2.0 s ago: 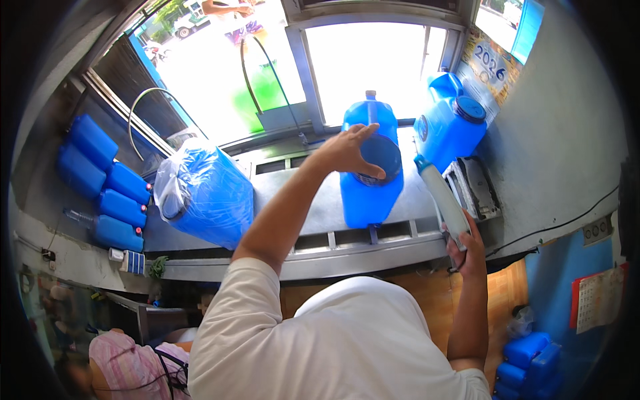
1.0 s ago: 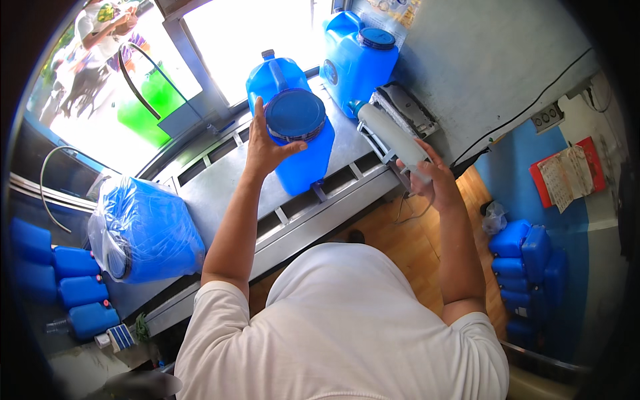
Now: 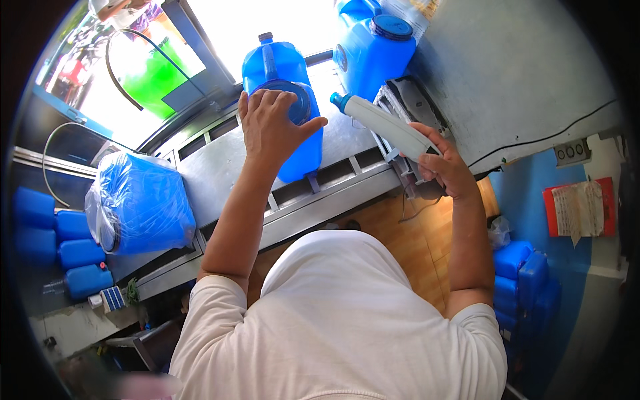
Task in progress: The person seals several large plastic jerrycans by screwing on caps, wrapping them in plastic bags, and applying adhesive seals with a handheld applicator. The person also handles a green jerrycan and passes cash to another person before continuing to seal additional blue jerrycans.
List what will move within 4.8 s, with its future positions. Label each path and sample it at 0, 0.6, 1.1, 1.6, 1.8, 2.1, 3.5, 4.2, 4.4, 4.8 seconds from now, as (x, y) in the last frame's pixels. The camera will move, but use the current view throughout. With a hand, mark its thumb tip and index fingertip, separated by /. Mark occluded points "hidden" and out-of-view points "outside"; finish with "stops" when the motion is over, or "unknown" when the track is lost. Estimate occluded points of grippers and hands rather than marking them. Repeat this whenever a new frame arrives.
blue jerrycan with dark blue cap: (285, 112) (295, 106) (286, 113) (279, 116) (277, 118) (273, 117) (278, 117) stops
white heat gun with blue nozzle: (386, 125) (381, 114) (374, 125) (358, 138) (344, 141) (305, 130) (360, 81) (363, 152) (360, 150) (357, 156)
left hand: (321, 122)/(294, 100) (303, 103)/(286, 102) (297, 140)/(226, 111) (300, 133)/(242, 104) (301, 133)/(243, 104) (304, 134)/(243, 105) (300, 144)/(238, 105) (303, 99)/(287, 75) (296, 92)/(271, 78) (295, 94)/(285, 70)
right hand: (421, 157)/(410, 127) (420, 140)/(399, 112) (418, 152)/(395, 120) (409, 170)/(386, 128) (395, 175)/(370, 129) (351, 159)/(327, 113) (396, 89)/(383, 64) (405, 180)/(388, 147) (399, 181)/(384, 150) (397, 188)/(382, 153)

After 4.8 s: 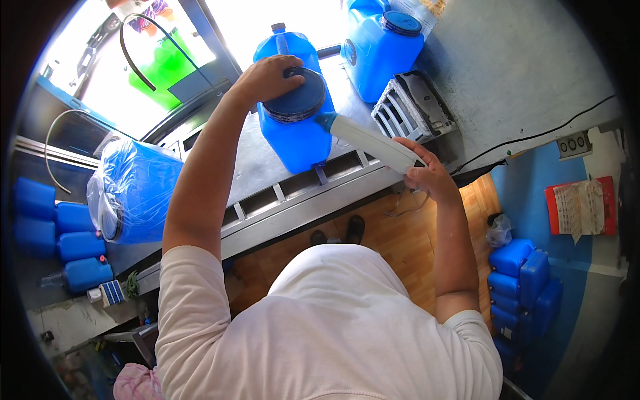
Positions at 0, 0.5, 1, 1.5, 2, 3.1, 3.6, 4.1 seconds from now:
white heat gun with blue nozzle: (370, 142) (372, 144) (363, 152) (358, 157) (364, 153) (359, 166) (344, 176) (371, 155)
left hand: (310, 81)/(300, 59) (307, 85)/(288, 59) (309, 84)/(289, 61) (318, 89)/(304, 63) (311, 84)/(303, 66) (319, 88)/(299, 67) (314, 88)/(288, 80) (309, 89)/(298, 70)
right hand: (409, 173)/(395, 140) (410, 182)/(395, 148) (402, 188)/(389, 154) (395, 191)/(384, 157) (396, 190)/(387, 157) (385, 207)/(382, 170) (373, 220)/(371, 181) (393, 199)/(396, 160)

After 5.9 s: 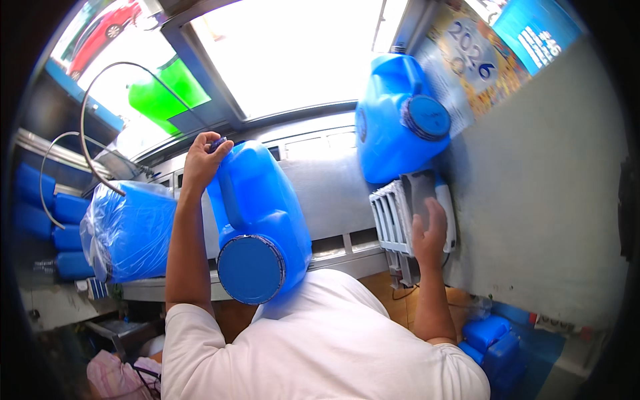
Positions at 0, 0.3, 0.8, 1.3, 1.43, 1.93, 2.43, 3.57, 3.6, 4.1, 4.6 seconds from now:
blue jerrycan with dark blue cap: (258, 220) (216, 227) (185, 227) (186, 224) (187, 225) (186, 221) (190, 208) (191, 210) (191, 211) (188, 223) (185, 229)
blue jerrycan with dark blue cap: (400, 120) (400, 120) (400, 120) (404, 123) (400, 122) (388, 107) (364, 68) (346, 47) stops
metal-framed sliding window pane: (295, 55) (295, 55) (301, 52) (245, 55) stops
red banknote: hidden hidden hidden hidden hidden hidden hidden hidden hidden (319, 8) (357, 42)
left hand: (224, 144)/(213, 141) (157, 183)/(150, 184) (141, 182)/(139, 176) (138, 180)/(137, 171) (140, 180)/(137, 172) (133, 182)/(136, 175) (126, 181)/(137, 184) (128, 181)/(138, 181) (128, 181)/(138, 181) (125, 187)/(131, 187) (135, 299)/(144, 284)
right hand: (414, 215)/(424, 199) (303, 116)/(309, 101) (417, 6)/(427, 19) (406, 69)/(426, 56) (407, 78)/(423, 66) (387, 58)/(396, 49) (354, 16)/(364, 9) (336, 5)/(346, 1) (341, 4)/(345, 2) (331, 6)/(329, 6) (363, 47)/(353, 45)

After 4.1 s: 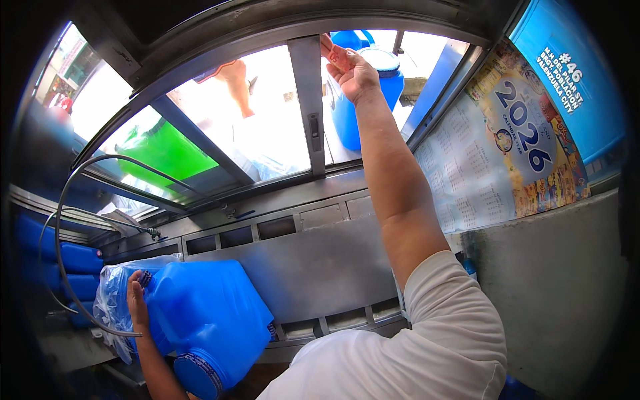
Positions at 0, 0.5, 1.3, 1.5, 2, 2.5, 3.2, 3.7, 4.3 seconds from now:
red banknote: (333, 52) (382, 99) outside outside (143, 386) (130, 373) (116, 358) (113, 361) (111, 348)
left hand: (133, 282)/(139, 274) (162, 378)/(167, 360) outside outside (142, 391)/(137, 387) (126, 374)/(127, 372) (117, 363)/(119, 364) (115, 367)/(115, 367) (113, 348)/(114, 350)
right hand: (349, 50)/(344, 48) (390, 107)/(377, 103) outside outside (141, 385)/(133, 379) (126, 371)/(126, 367) (113, 340)/(117, 339) (122, 334)/(123, 334) (126, 335)/(129, 335)

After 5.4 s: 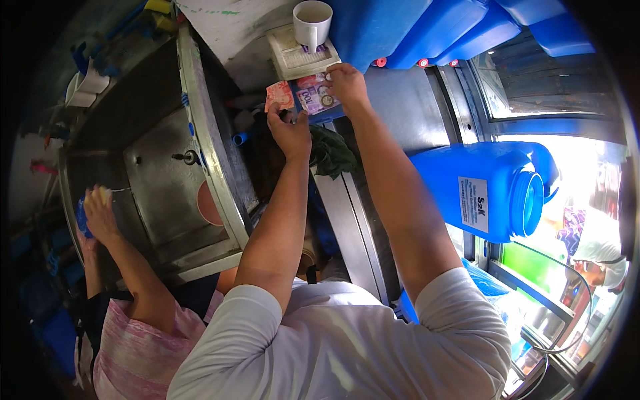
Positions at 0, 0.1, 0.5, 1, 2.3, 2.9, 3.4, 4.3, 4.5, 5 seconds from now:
small blue plastic cash drawer: (317, 97) (317, 98) (322, 95) (324, 94) (316, 77) stops
coin: (323, 90) hidden hidden hidden hidden hidden hidden (516, 363) (520, 355) (521, 350)
left hand: (304, 112)/(279, 104) (303, 111)/(278, 104) (306, 107)/(278, 105) (306, 106)/(277, 102) (305, 78)/(265, 60) (408, 269)/(425, 251) (355, 356)/(372, 342) (432, 392)/(436, 371) (420, 389)/(419, 365) (426, 391)/(419, 369)
right hand: (326, 74)/(325, 73) (325, 70)/(321, 75) (292, 104)/(304, 101) (292, 109)/(290, 100) (359, 240)/(357, 232) (362, 293)/(361, 291) (422, 383)/(420, 383) (516, 365)/(516, 364) (520, 358)/(520, 357) (522, 353)/(522, 353)

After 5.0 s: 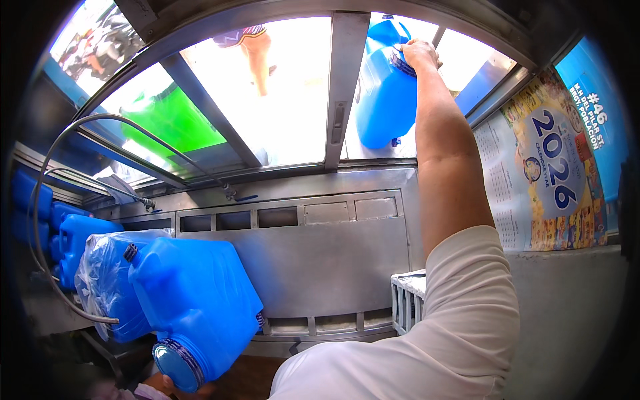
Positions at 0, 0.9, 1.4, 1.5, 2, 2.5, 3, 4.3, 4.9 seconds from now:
blue jerrycan with dark blue cap: (192, 305) (191, 304) (208, 272) (204, 283) (264, 292) (261, 293) stops
left hand: (162, 371)/(172, 353) (175, 384)/(162, 333) (131, 232)/(135, 210) (145, 220)/(150, 205) (172, 293)/(173, 257) (168, 280)/(166, 260) (169, 286)/(170, 273) (172, 290)/(173, 269) (170, 281)/(174, 268)
right hand: (402, 43)/(410, 43) (323, 329)/(325, 323) (221, 376)/(217, 339) (221, 370)/(214, 338) (326, 357)/(342, 329) (306, 361)/(334, 334) (309, 358)/(333, 333) (310, 358)/(332, 336) (304, 365)/(329, 340)

